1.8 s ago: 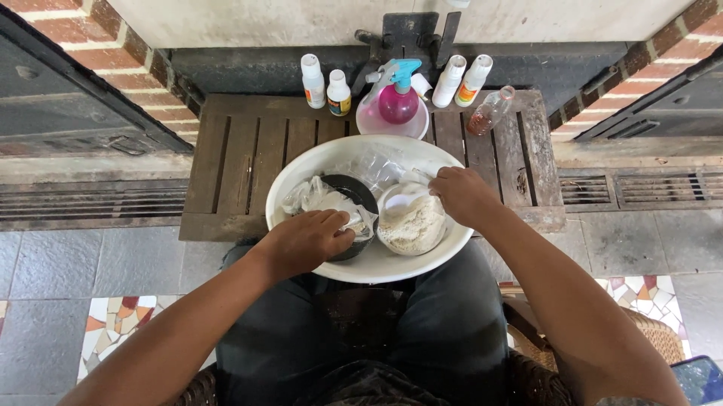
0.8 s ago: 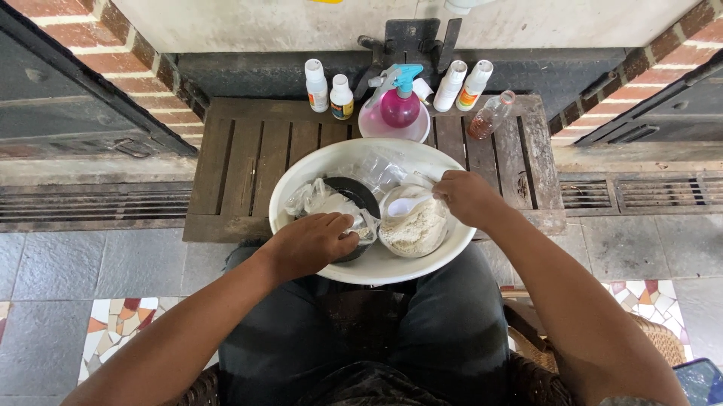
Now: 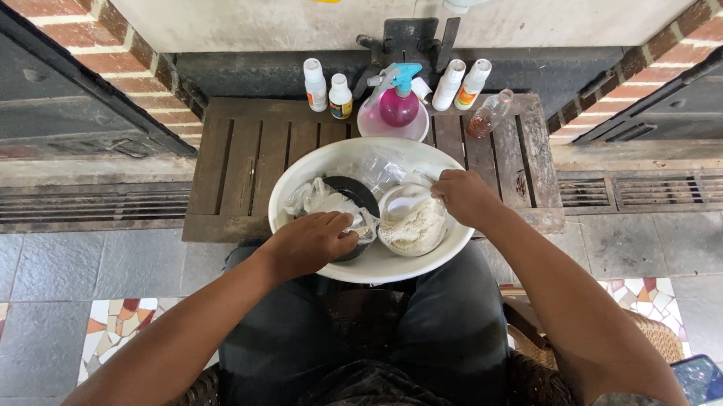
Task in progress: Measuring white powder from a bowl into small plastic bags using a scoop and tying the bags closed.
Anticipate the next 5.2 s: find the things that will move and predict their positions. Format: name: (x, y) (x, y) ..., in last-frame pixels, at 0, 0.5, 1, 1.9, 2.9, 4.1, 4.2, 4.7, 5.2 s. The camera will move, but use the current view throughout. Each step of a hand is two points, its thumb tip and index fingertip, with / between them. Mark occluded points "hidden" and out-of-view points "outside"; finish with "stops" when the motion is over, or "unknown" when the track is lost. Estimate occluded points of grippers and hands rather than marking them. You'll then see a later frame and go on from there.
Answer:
small clear plastic bag: (363, 227) (362, 228) (363, 227) (363, 227) (352, 217) (358, 217) stops
right hand: (440, 191)/(438, 199) (445, 189)/(441, 192) (434, 193)/(432, 198) (456, 186)/(443, 194) (440, 192)/(441, 199) (445, 191)/(438, 195) (439, 197)/(433, 199) (432, 200)/(428, 203) (443, 192)/(440, 194)

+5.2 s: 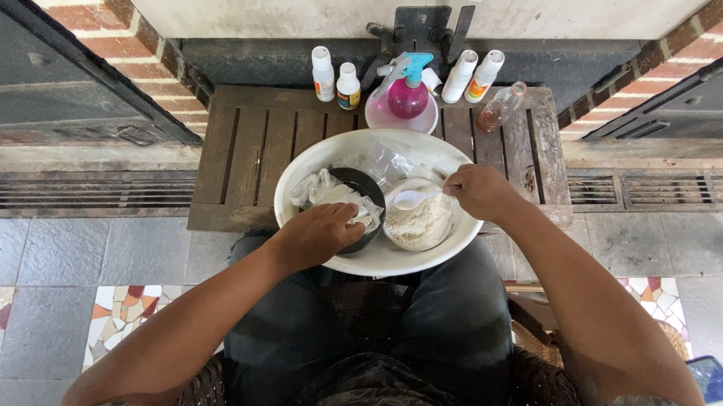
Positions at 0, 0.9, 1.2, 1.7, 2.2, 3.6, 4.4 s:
translucent white plastic scoop: (413, 198) (382, 223) (379, 217) (407, 195) (412, 210) (408, 208) (408, 223)
left hand: (347, 225)/(351, 228) (356, 233)/(362, 237) (358, 238)/(356, 235) (341, 219)/(344, 224) stops
right hand: (451, 187)/(448, 189) (412, 224)/(416, 234) (417, 221)/(419, 229) (438, 191)/(436, 191) (435, 196)/(433, 198) (431, 197)/(434, 199) (428, 206)/(434, 208)

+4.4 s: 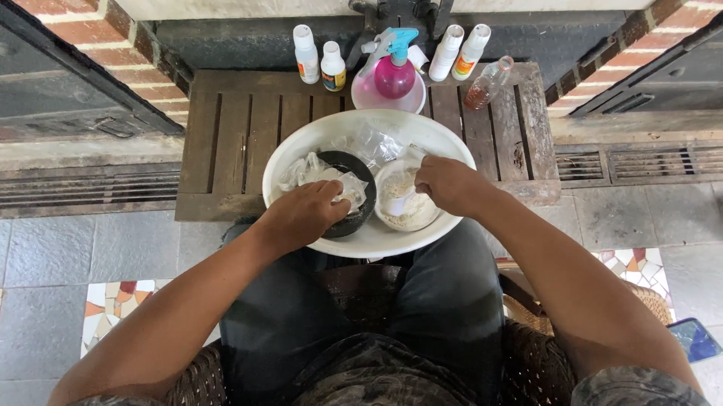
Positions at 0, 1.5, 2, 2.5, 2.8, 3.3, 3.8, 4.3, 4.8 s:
translucent white plastic scoop: (399, 204) (421, 187) (431, 180) (431, 182) (428, 171) (426, 173) (434, 187) (425, 182) (420, 188)
right hand: (418, 186)/(424, 188) (444, 166)/(448, 172) (457, 156)/(467, 163) (450, 158)/(459, 170) (453, 153)/(460, 163) (454, 162)/(456, 168) (461, 188)/(466, 195) (446, 186)/(454, 198) (439, 190)/(446, 200)

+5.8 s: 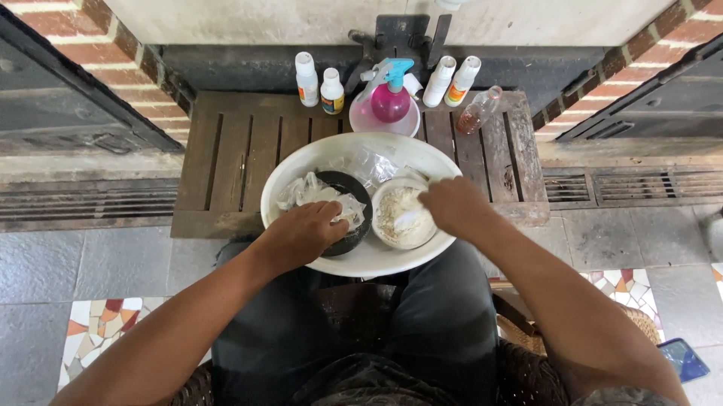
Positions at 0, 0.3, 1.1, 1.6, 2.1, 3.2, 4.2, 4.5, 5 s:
translucent white plastic scoop: (408, 217) (406, 202) (407, 198) (414, 188) (413, 187) (416, 188) (416, 189) (417, 191) (401, 200)
right hand: (430, 206)/(434, 212) (434, 194)/(438, 196) (439, 193)/(438, 197) (444, 185)/(444, 188) (442, 183)/(443, 189) (445, 184)/(446, 188) (446, 186)/(447, 190) (450, 184)/(448, 189) (434, 187)/(433, 195)

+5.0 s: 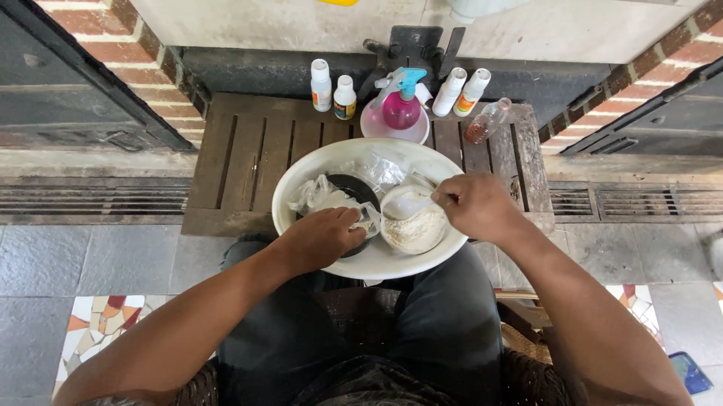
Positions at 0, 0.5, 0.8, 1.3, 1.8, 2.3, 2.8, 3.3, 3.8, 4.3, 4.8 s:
translucent white plastic scoop: (409, 204) (386, 218) (377, 221) (419, 190) (416, 191) (414, 194) (419, 194) (389, 212) (381, 206) (417, 191) (418, 197)
small clear plastic bag: (368, 219) (372, 232) (373, 227) (361, 210) (362, 210) (362, 210) (363, 211) (367, 226) (364, 217) (362, 209) (360, 207)
left hand: (347, 231)/(351, 235) (355, 240)/(360, 242) (358, 240)/(363, 241) (344, 225)/(347, 228) (343, 224)/(348, 228) (343, 224)/(347, 227) (345, 225)/(348, 228) (350, 233)/(354, 238) (348, 228)/(354, 230) (344, 223)/(347, 227) (342, 219)/(346, 224)
right hand: (443, 192)/(441, 201) (419, 207)/(424, 218) (408, 223)/(407, 233) (448, 186)/(449, 190) (445, 189)/(443, 192) (443, 192)/(442, 194) (450, 188)/(450, 190) (425, 201)/(428, 209) (423, 206)/(427, 213) (448, 198)/(446, 198) (445, 198)/(442, 201)

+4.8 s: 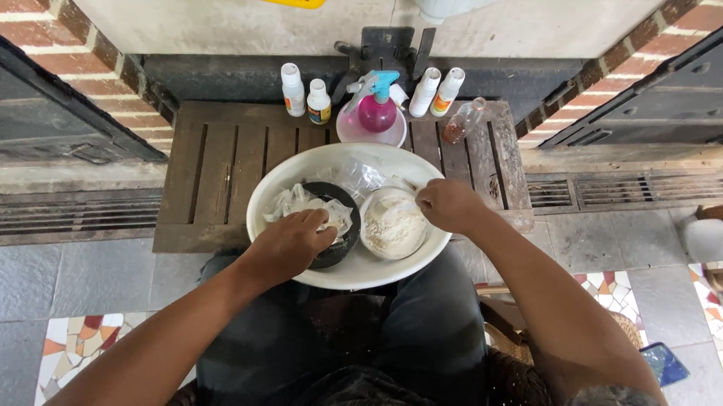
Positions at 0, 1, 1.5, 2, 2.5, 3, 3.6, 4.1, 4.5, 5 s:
translucent white plastic scoop: (398, 203) (399, 208) (397, 208) (403, 203) (400, 204) (379, 214) (356, 231) (395, 207) (395, 206) (401, 202)
small clear plastic bag: (338, 218) (338, 217) (335, 215) (335, 213) (337, 216) (343, 222) (348, 232) (344, 226) stops
left hand: (319, 232)/(324, 236) (321, 232)/(324, 236) (315, 228)/(322, 229) (316, 228)/(323, 228) (319, 228)/(325, 230) (325, 235)/(331, 235) (331, 247)/(341, 245) (328, 242)/(333, 243) stops
right hand: (425, 202)/(423, 206) (424, 201)/(429, 205) (422, 204)/(423, 206) (427, 200)/(430, 207) (427, 201)/(429, 203) (415, 203)/(416, 206) (383, 228)/(389, 240) (419, 201)/(421, 203) (417, 201)/(420, 205) (425, 201)/(427, 203)

